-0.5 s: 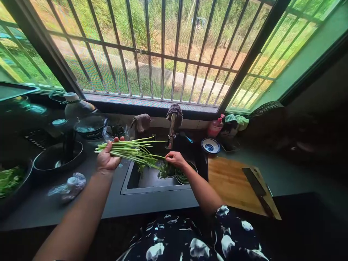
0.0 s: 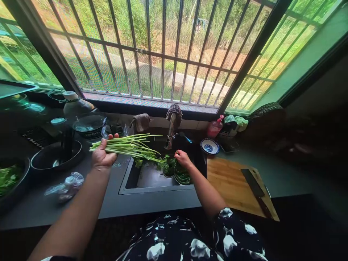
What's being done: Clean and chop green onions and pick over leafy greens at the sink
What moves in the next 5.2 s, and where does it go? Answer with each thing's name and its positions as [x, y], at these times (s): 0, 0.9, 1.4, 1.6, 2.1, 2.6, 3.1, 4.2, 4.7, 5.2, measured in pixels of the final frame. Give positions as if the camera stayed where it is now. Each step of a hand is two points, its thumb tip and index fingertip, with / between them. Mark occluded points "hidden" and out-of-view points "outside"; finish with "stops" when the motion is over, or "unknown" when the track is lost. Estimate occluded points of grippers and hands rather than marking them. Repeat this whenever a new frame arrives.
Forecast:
bunch of green celery stalks: [123, 146] [125, 141] [128, 142] [126, 141] [122, 141] [127, 141] [129, 143] [134, 148] [132, 147] [129, 145]
handful of celery leaves: [170, 165] [176, 173] [181, 170] [184, 170] [183, 166] [171, 168] [171, 168] [169, 171] [170, 169] [177, 166]
left hand: [104, 140]/[107, 137] [103, 137]/[107, 134] [105, 137]/[108, 134] [103, 137]/[107, 135] [100, 136]/[104, 133] [104, 135]/[108, 132] [107, 138]/[111, 134] [114, 146]/[118, 142] [115, 143]/[118, 139] [110, 142]/[114, 138]
right hand: [175, 156]/[174, 157] [171, 167]/[171, 166] [180, 164]/[178, 163] [181, 162]/[178, 162] [183, 157]/[182, 157] [171, 154]/[170, 153] [171, 156]/[173, 154] [170, 162]/[169, 158] [172, 161]/[170, 161] [179, 158]/[177, 157]

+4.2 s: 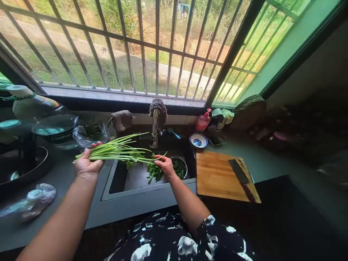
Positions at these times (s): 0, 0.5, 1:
handful of celery leaves: [155, 172] [157, 169] [164, 165]
left hand: [87, 150]/[92, 146] [87, 146]/[91, 142] [81, 146]/[86, 141]
right hand: [155, 162]/[155, 158] [158, 160]/[156, 161] [166, 156]/[164, 156]

